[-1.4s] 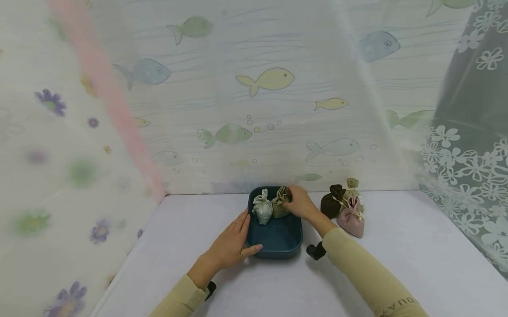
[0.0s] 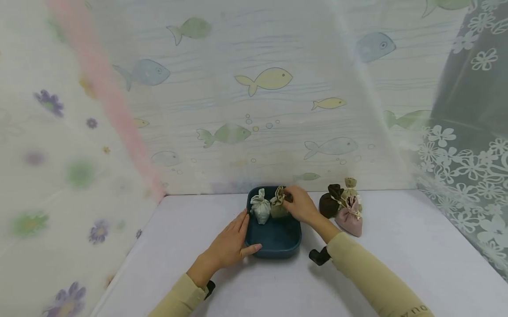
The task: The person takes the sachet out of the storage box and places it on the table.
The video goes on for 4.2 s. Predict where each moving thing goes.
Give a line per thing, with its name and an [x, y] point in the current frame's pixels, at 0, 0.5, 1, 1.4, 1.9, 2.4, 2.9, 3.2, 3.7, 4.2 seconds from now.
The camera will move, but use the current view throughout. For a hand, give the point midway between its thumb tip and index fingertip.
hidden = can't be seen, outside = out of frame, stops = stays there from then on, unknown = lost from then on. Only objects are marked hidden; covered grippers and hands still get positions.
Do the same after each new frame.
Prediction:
olive green drawstring sachet: [279, 207] [280, 207] [282, 211] [285, 213] [290, 216] [299, 219] [311, 222] [319, 224] [327, 227] [332, 229]
right hand: [280, 197] [283, 199] [285, 202] [287, 204] [292, 206] [301, 210] [314, 214] [322, 215] [330, 218] [334, 222]

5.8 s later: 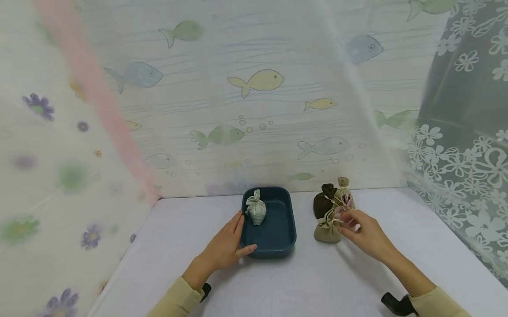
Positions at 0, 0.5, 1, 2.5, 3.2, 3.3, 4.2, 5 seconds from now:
right hand: [337, 224] [338, 224] [318, 222] [269, 202] [260, 205] [259, 204] [254, 205] [252, 204]

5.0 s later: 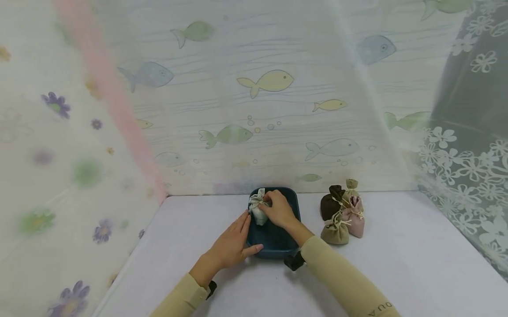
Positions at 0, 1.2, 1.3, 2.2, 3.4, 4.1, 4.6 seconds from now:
pale silvery drawstring sachet: [260, 210] [273, 216] [274, 217] [288, 229] [327, 241] [354, 248] [371, 241]
right hand: [259, 204] [272, 210] [273, 210] [287, 221] [327, 237] [357, 238] [373, 233]

